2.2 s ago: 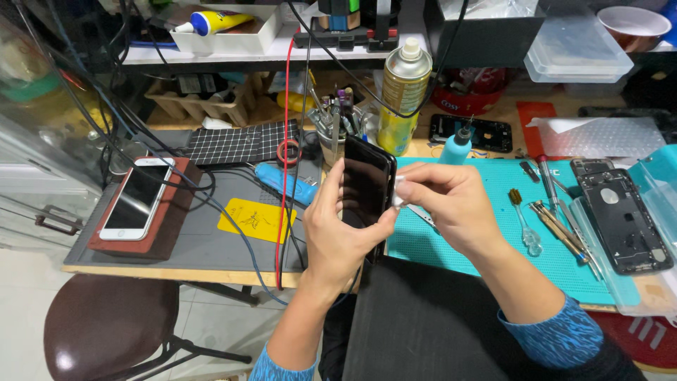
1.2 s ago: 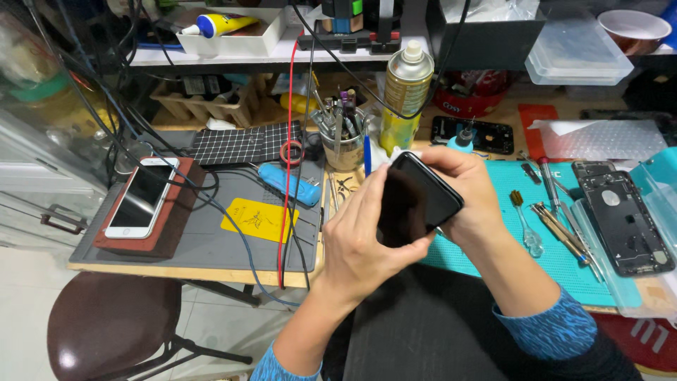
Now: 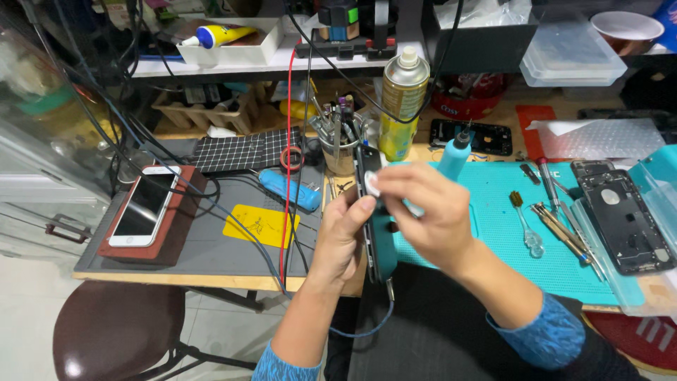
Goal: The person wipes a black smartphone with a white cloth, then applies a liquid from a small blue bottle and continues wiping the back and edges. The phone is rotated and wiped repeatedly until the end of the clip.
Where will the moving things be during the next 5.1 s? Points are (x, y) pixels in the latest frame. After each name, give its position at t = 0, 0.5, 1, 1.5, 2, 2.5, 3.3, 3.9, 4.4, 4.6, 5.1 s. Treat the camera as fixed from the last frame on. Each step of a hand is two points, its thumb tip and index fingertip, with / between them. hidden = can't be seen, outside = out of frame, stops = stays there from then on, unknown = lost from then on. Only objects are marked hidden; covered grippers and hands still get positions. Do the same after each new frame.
black smartphone: (377, 217) (384, 206) (375, 225) (354, 231) (345, 236) (351, 233) (324, 218) (340, 213) (370, 208) (374, 207) (360, 203)
small white cloth: (372, 184) (415, 179) (389, 194) (344, 183) (320, 204) (361, 179) (339, 256) (348, 279) (498, 156) (478, 161) hidden
small blue bottle: (455, 157) (455, 157) (455, 157) (455, 157) (455, 157) (455, 157) (455, 157) (455, 157) (455, 157) (467, 153) (412, 181)
left hand: (371, 200)/(386, 184) (411, 218)/(366, 163) (383, 215)/(392, 186) (318, 209)/(362, 195) (303, 215)/(355, 196) (315, 218)/(373, 203) (284, 211)/(343, 183) (301, 201)/(365, 174) (334, 186)/(394, 174) (339, 185)/(397, 173) (326, 185)/(373, 165)
right hand: (385, 186)/(380, 174) (415, 189)/(412, 176) (399, 201)/(394, 191) (352, 201)/(342, 191) (345, 204)/(339, 198) (361, 183)/(360, 180) (357, 247)/(339, 240) (366, 268)/(357, 266) (478, 169)/(486, 144) (438, 176)/(463, 150) (432, 182)/(419, 158)

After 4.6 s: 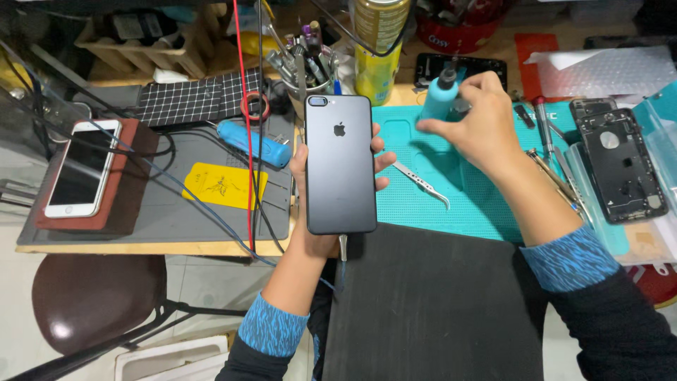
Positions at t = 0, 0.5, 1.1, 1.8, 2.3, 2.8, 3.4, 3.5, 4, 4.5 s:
black smartphone: (341, 165) (325, 161) (317, 163) (318, 164) (314, 163) (321, 165) (328, 166) (321, 166) (317, 170) (330, 178)
small white cloth: (461, 106) hidden hidden hidden (447, 101) (332, 189) (319, 236) (334, 218) (327, 240) (319, 188)
small blue bottle: (440, 99) (366, 145) (352, 136) (362, 128) (422, 103) stops
left hand: (296, 142)/(368, 124) (282, 142)/(338, 115) (277, 139)/(328, 114) (281, 145)/(323, 118) (272, 144)/(332, 117) (277, 145)/(334, 118) (281, 146)/(352, 125) (275, 146)/(346, 122) (269, 150)/(340, 125) (277, 154)/(343, 133)
right hand: (415, 124)/(445, 93) (404, 135)/(388, 105) (394, 128)/(394, 115) (395, 123)/(398, 112) (405, 116)/(436, 98) (354, 195)/(342, 187) (349, 226)/(330, 225) (349, 229)/(332, 228) (347, 244)/(332, 241) (341, 202)/(328, 197)

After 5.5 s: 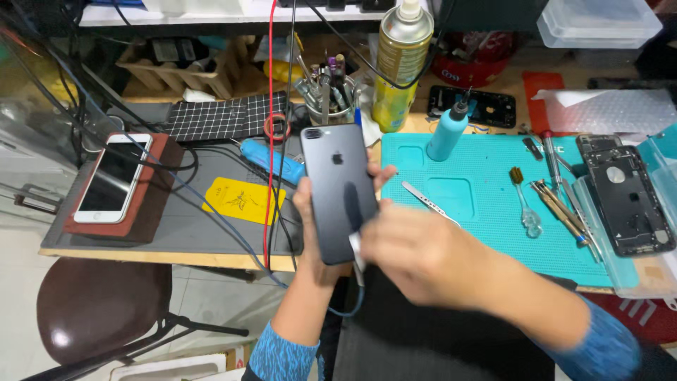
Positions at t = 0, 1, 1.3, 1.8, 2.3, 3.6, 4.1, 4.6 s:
black smartphone: (342, 193) (346, 208) (346, 210) (356, 223) (370, 220) (407, 197) (384, 211) (383, 204)
small white cloth: (357, 247) (356, 199) (353, 201) (361, 169) (349, 177) (415, 149) (391, 166) (385, 173)
left hand: (300, 179)/(362, 156) (310, 203)/(367, 187) (311, 208)/(367, 191) (322, 220)/(379, 200) (353, 219)/(371, 183) (420, 205)/(408, 153) (394, 211)/(389, 160) (392, 206)/(391, 160)
right hand: (376, 241)/(364, 238) (369, 182)/(364, 188) (367, 188)/(362, 190) (383, 176)/(375, 174) (370, 185)/(370, 180) (420, 162)/(421, 152) (403, 170)/(400, 160) (398, 174)/(395, 161)

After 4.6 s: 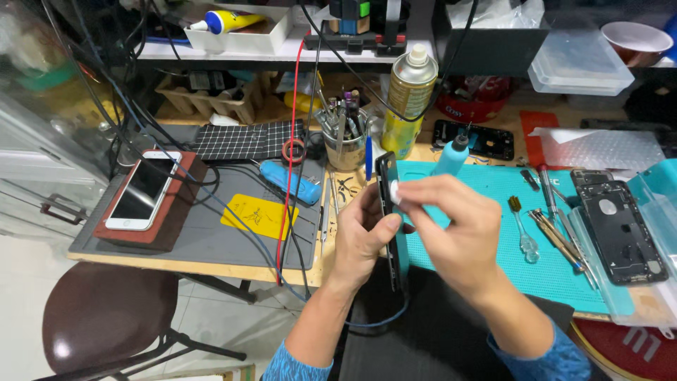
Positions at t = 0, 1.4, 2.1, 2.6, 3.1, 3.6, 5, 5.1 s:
black smartphone: (392, 220) (411, 203) (387, 229) (377, 225) (389, 233) (402, 234) (402, 232) (394, 223)
small white cloth: (396, 192) hidden (394, 184) (386, 203) (401, 164) (411, 161) (414, 179) (397, 201)
left hand: (401, 221)/(400, 183) (438, 232)/(387, 163) (376, 218)/(401, 201) (360, 216)/(395, 200) (370, 224)/(405, 202) (398, 231)/(420, 199) (411, 218)/(409, 189) (397, 210)/(407, 191)
right hand: (407, 194)/(405, 182) (448, 192)/(445, 177) (407, 191)/(401, 181) (404, 197)/(398, 188) (413, 170)/(414, 164) (427, 167)/(419, 154) (419, 193)/(416, 183) (411, 203)/(405, 192)

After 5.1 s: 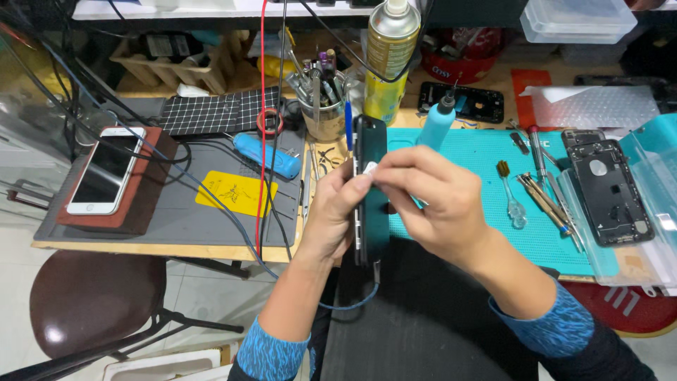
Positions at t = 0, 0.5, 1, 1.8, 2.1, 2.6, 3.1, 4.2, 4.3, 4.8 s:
black smartphone: (370, 194) (361, 200) (332, 194) (337, 193) (341, 193) (345, 197) (367, 203) (372, 188) (367, 189) (338, 179)
small white cloth: (370, 169) (370, 152) (415, 109) (350, 173) (351, 173) (322, 177) (341, 146) (395, 138) (381, 159) (407, 151)
left hand: (372, 180)/(385, 159) (339, 189)/(370, 170) (287, 172)/(361, 146) (290, 174)/(360, 155) (295, 178)/(362, 155) (315, 187)/(367, 173) (349, 192)/(372, 169) (397, 199)/(374, 149) (393, 190)/(376, 154) (345, 159)/(348, 141)
right hand: (385, 171)/(378, 159) (376, 162)/(370, 156) (429, 124)/(431, 117) (366, 187)/(355, 186) (371, 185)/(360, 183) (344, 173)/(330, 169) (359, 162)/(356, 153) (411, 147)/(398, 136) (402, 158)/(386, 147) (411, 154)/(399, 143)

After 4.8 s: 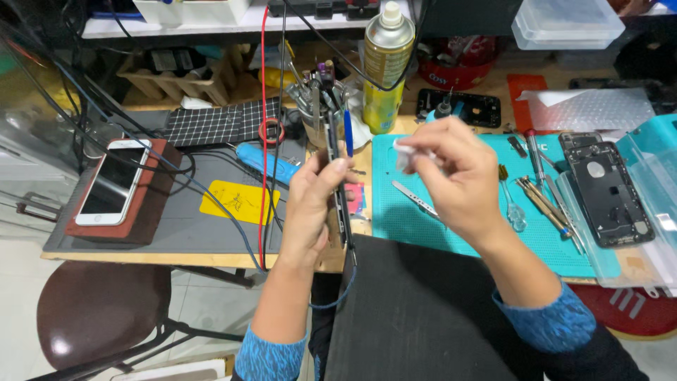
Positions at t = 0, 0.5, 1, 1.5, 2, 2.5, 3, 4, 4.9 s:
black smartphone: (338, 184) (330, 157) (328, 164) (340, 167) (341, 168) (360, 168) (319, 173) (349, 171) (404, 180)
small white cloth: (405, 155) (375, 183) (364, 195) (337, 216) (348, 207) (386, 194) (369, 199) (378, 215) (424, 150)
left hand: (346, 164)/(348, 147) (328, 136)/(320, 116) (278, 142)/(340, 122) (303, 143)/(367, 143) (303, 142)/(368, 138) (320, 157)/(378, 139) (278, 191)/(328, 136) (309, 146)/(380, 136) (369, 146)/(423, 146)
right hand: (408, 158)/(396, 148) (368, 189)/(367, 171) (372, 201)/(361, 191) (359, 226)/(341, 213) (367, 217)/(351, 208) (396, 206)/(385, 194) (385, 206)/(372, 197) (396, 226)/(375, 213) (441, 159)/(425, 147)

